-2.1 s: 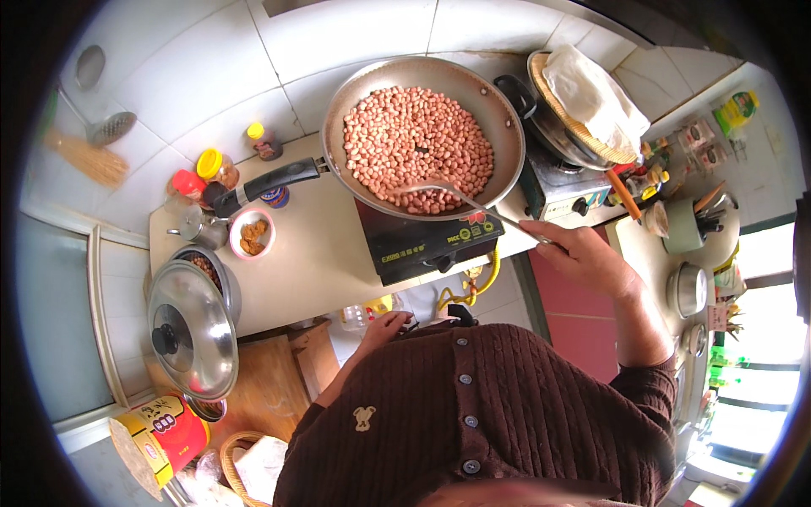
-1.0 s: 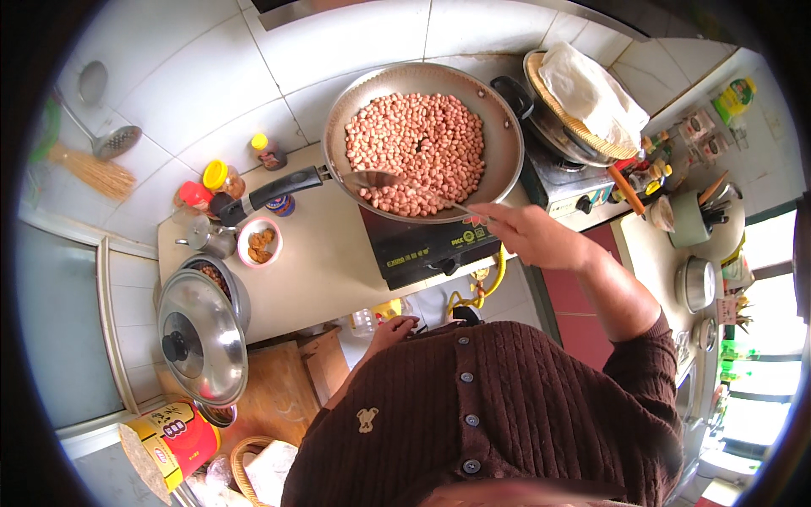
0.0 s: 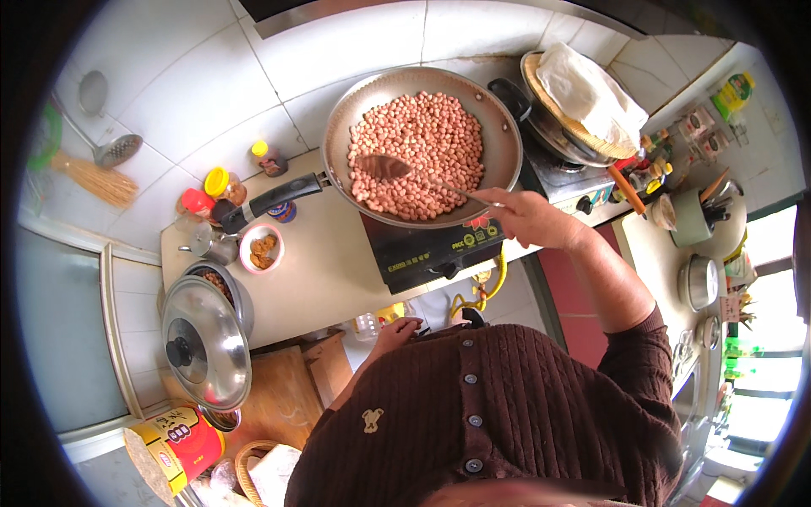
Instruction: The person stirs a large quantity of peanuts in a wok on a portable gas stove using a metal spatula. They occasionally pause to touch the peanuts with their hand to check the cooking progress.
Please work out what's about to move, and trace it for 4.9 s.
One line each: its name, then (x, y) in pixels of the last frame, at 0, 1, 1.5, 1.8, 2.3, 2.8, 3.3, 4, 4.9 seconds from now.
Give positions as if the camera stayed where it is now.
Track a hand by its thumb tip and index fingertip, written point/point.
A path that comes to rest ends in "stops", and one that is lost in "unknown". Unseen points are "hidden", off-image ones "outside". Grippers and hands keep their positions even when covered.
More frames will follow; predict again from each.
metal spatula: (424, 177) (513, 172) (447, 124) (515, 164) (433, 140) (507, 172) (460, 170) (469, 138) (421, 160)
right hand: (494, 210)/(477, 194) (579, 210)/(563, 187) (500, 152)/(486, 135) (576, 197)/(559, 177) (486, 164)/(473, 148) (581, 204)/(564, 181) (531, 190)/(512, 172) (530, 169)/(517, 152) (489, 195)/(472, 176)

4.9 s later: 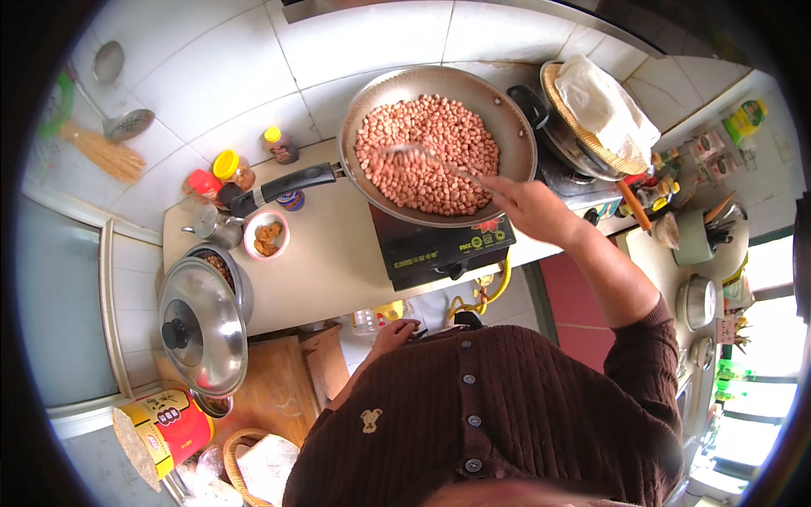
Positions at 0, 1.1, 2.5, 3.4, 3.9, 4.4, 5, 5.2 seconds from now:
metal spatula: (437, 158) (449, 200) (455, 131) (487, 129) (462, 203) (498, 150) (482, 138) (474, 130)
right hand: (502, 199)/(486, 179) (529, 246)/(506, 222) (507, 165)/(497, 145) (537, 179)/(529, 161) (542, 254)/(524, 227) (537, 198)/(529, 171) (527, 183)/(516, 170) (512, 175)/(502, 157)

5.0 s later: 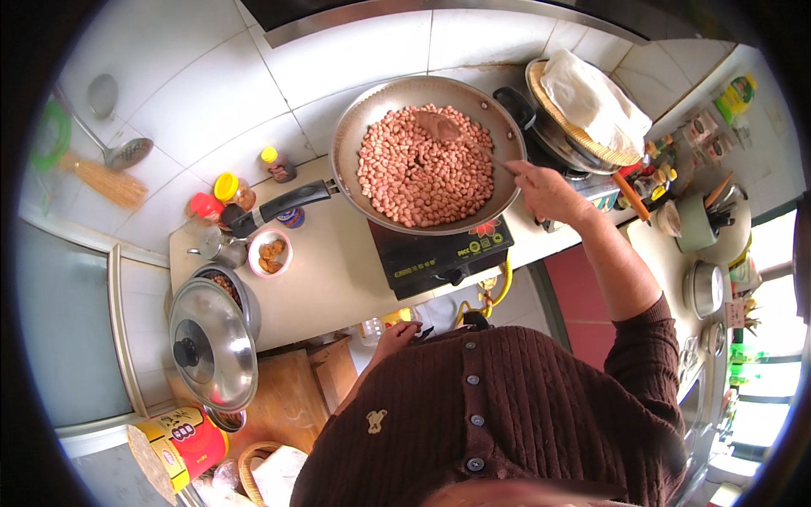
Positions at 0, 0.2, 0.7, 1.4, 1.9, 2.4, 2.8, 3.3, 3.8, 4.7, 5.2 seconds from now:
metal spatula: (470, 143) (462, 136) (465, 201) (434, 138) (536, 193) (433, 151) (482, 174) (461, 158) (425, 198) (367, 277) outside
left hand: (413, 326)/(419, 324) (413, 327)/(419, 326) (415, 326)/(421, 325) (411, 332)/(417, 330) (419, 327)/(424, 325) (412, 332)/(418, 330) (414, 329)/(420, 327) (411, 329)/(417, 327) (406, 327)/(413, 326) (465, 401)/(469, 395) (492, 496)/(496, 484)
right hand: (518, 184)/(506, 172) (503, 178)/(492, 160) (535, 245)/(518, 217) (487, 169)/(477, 154) (604, 228)/(584, 205) (491, 180)/(477, 161) (544, 225)/(531, 203) (519, 200)/(507, 182) (504, 248)/(487, 225) (460, 310)/(431, 298) outside

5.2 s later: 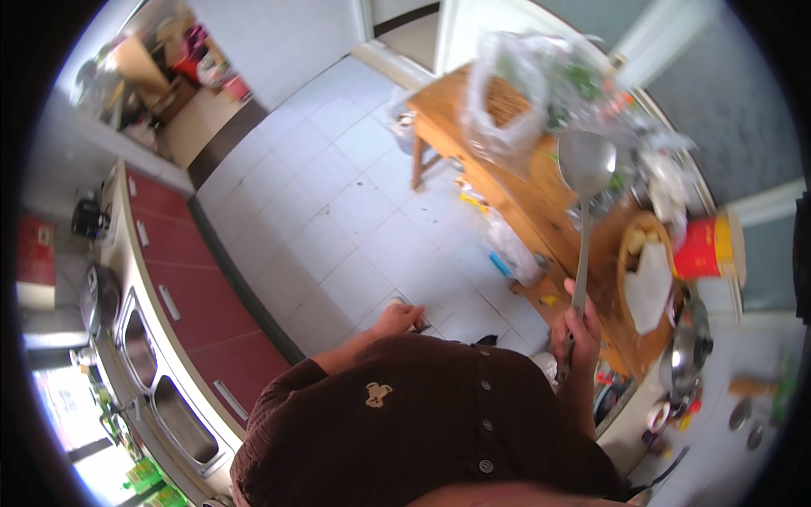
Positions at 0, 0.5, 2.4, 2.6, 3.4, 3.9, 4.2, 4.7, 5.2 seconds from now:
metal spatula: (584, 234) (401, 66) outside outside (400, 12) (385, 20) (367, 36) (325, 106) (316, 274)
left hand: (422, 311)/(421, 325) (326, 214)/(330, 217) (334, 46)/(333, 48) (343, 39)/(342, 42) (360, 34)/(358, 37) (361, 33)/(359, 36) (363, 40)/(362, 42) (350, 85)/(350, 89) (373, 177)/(377, 190)
right hand: (571, 312)/(568, 285) (417, 106)/(411, 100) outside outside (379, 16)/(381, 22) (362, 19)/(366, 25) (343, 32)/(350, 37) (289, 81)/(292, 83) (280, 204)/(281, 211)

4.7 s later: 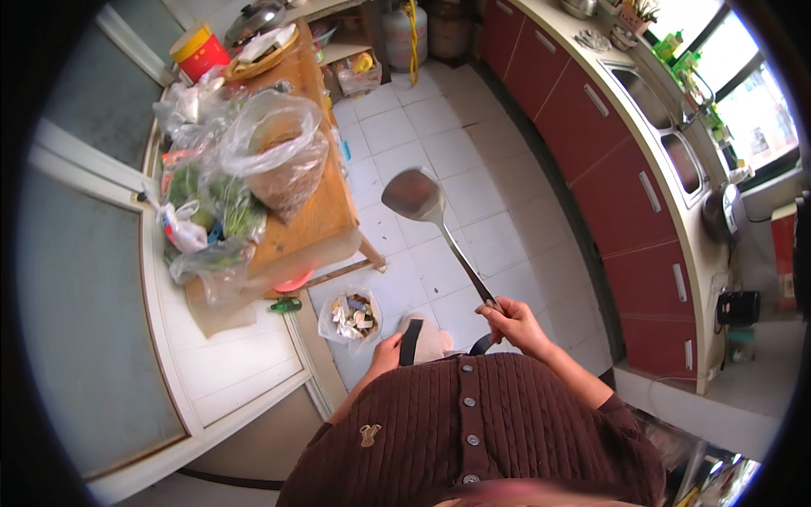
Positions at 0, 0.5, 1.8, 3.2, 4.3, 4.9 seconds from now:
metal spatula: (447, 237) (491, 90) outside outside outside outside
left hand: (406, 338)/(408, 340) (422, 184)/(424, 177) (379, 28)/(380, 31) (354, 9)/(356, 12) stops
right hand: (486, 312)/(483, 316) (515, 147)/(515, 144) outside outside outside outside

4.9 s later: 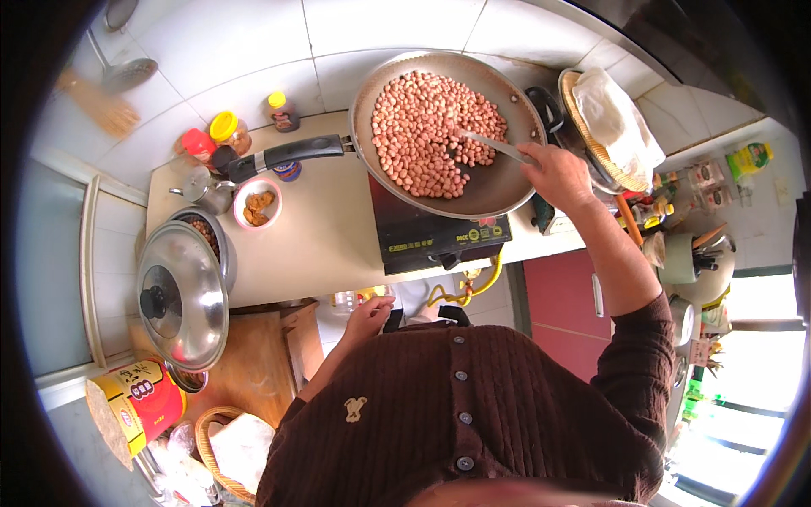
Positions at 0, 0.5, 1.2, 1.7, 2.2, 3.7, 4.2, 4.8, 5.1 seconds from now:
metal spatula: (487, 141) (543, 181) (504, 134) (513, 169) (495, 134) (484, 125) (532, 205) (470, 128) (506, 205)
right hand: (530, 168)/(524, 149) (607, 194)/(597, 176) (573, 173)/(564, 147) (567, 191)/(563, 178) (572, 181)/(567, 156) (531, 168)/(517, 157) (588, 256)/(573, 224) (513, 181)/(505, 155) (574, 258)/(559, 228)

